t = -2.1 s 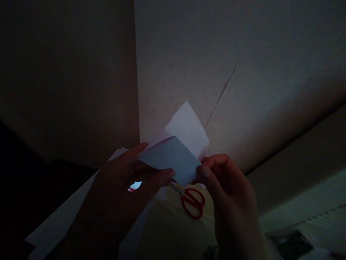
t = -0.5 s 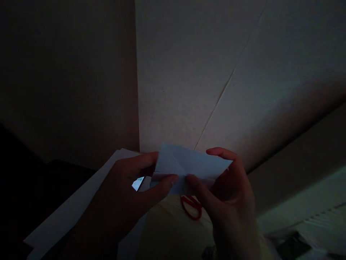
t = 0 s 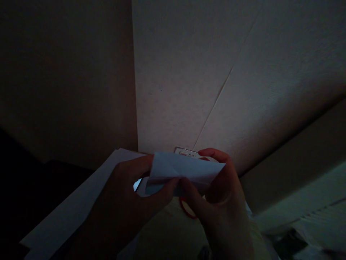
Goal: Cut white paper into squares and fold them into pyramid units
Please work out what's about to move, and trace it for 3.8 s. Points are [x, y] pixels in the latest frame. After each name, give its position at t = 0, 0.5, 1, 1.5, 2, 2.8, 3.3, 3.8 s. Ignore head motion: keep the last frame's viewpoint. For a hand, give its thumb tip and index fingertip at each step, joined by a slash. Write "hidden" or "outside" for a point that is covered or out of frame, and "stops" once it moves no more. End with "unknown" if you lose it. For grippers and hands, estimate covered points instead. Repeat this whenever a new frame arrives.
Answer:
folded white paper square: [183, 170] [178, 169] [184, 170] [192, 174] [189, 168] [177, 164] [183, 176] [179, 198]
left hand: [172, 176]/[179, 171] [170, 176]/[172, 179] [171, 173]/[173, 169] [160, 171]/[159, 176] [158, 164]/[159, 168] [154, 165]/[149, 169] [157, 172]/[159, 166] [156, 159]/[162, 167]
right hand: [181, 181]/[201, 156] [187, 177]/[206, 158] [185, 178]/[207, 159] [196, 176]/[215, 164] [194, 172]/[194, 171] [209, 173]/[214, 167] [211, 178]/[209, 177] unknown

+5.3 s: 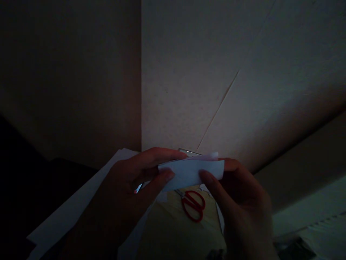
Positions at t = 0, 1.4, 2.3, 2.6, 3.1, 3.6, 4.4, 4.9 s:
folded white paper square: [189, 172] [181, 187] [177, 190] [177, 183] [179, 187] [176, 201] [179, 188] [182, 193]
left hand: [176, 168]/[186, 161] [170, 179]/[183, 180] [172, 171]/[177, 182] [167, 167]/[176, 176] [174, 173]/[178, 184] [177, 179]/[177, 188] [171, 170]/[170, 177] [177, 174]/[179, 181]
right hand: [201, 171]/[206, 171] [201, 172]/[207, 168] [196, 177]/[197, 191] [192, 175]/[190, 182] [196, 180]/[195, 194] [193, 180]/[193, 192] [191, 180]/[188, 193] [188, 183]/[183, 190]

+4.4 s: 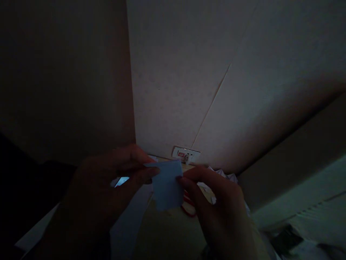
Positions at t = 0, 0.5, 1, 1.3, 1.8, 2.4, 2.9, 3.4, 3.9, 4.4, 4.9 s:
folded white paper square: [168, 185] [171, 190] [164, 177] [172, 178] [171, 184] [172, 180] [175, 172] [178, 167] [175, 168] [174, 182] [168, 189]
left hand: [158, 167]/[157, 175] [165, 171]/[167, 178] [143, 161]/[142, 169] [159, 165]/[160, 168] [164, 177]/[171, 181] [164, 169]/[167, 166] [163, 189]/[167, 160] [170, 186]/[172, 165] [165, 185]/[169, 163] [158, 168]/[169, 194] [169, 191]/[175, 183]
right hand: [181, 176]/[178, 190] [178, 179]/[172, 187] [211, 170]/[210, 164] [195, 175]/[194, 183] [181, 182]/[181, 192] [196, 179]/[194, 187] [194, 181]/[189, 184] [191, 176]/[205, 144] [195, 177]/[197, 170] [195, 174]/[191, 176] [183, 186]/[178, 174]

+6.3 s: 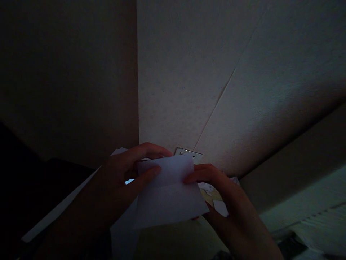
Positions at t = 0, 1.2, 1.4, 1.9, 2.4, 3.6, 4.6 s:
folded white paper square: [169, 191] [171, 188] [177, 182] [175, 187] [175, 183] [175, 179] [166, 175]
left hand: [163, 166]/[167, 161] [178, 189]/[188, 178] [172, 176]/[176, 181] [177, 179]/[179, 188] [176, 173]/[179, 175] [166, 166]/[174, 161] [172, 163]/[173, 146]
right hand: [194, 194]/[186, 187] [196, 176]/[195, 180] [193, 178]/[191, 181] [190, 183]/[187, 188] [192, 181]/[191, 187] [182, 185]/[181, 185] [167, 182]/[166, 169]

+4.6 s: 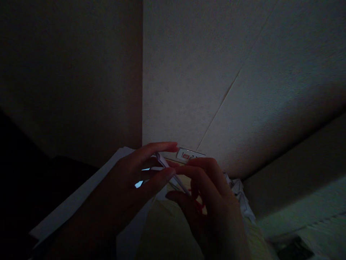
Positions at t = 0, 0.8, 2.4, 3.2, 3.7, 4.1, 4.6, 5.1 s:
folded white paper square: [173, 177] [180, 182] [188, 176] [181, 181] [180, 198] [170, 181] [171, 183] [174, 187]
left hand: [179, 165]/[179, 148] [179, 181]/[184, 148] [174, 172]/[172, 162] [182, 179]/[179, 143] unknown
right hand: [173, 184]/[172, 171] [195, 184]/[188, 180] [204, 177]/[200, 170] [196, 181]/[191, 184] [201, 177]/[195, 179] [201, 196]/[187, 179] [203, 194]/[188, 182] [191, 202]/[169, 187]

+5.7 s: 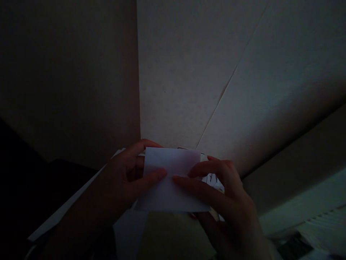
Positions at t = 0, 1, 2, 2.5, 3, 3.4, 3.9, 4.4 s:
folded white paper square: [171, 179] [176, 184] [172, 190] [171, 193] [170, 197] [171, 201] [171, 203] [173, 213]
left hand: [171, 170]/[164, 159] [162, 188]/[161, 159] [173, 176]/[169, 177] [173, 175]/[168, 178] [170, 165]/[165, 185] [173, 172]/[165, 188] [172, 167]/[172, 187] [175, 186]/[175, 193]
right hand: [195, 194]/[174, 183] [201, 180]/[194, 187] [198, 178]/[197, 175] [199, 177]/[197, 185] [199, 179]/[197, 189] [196, 182]/[195, 193] [194, 184]/[194, 195] [194, 186]/[192, 196]

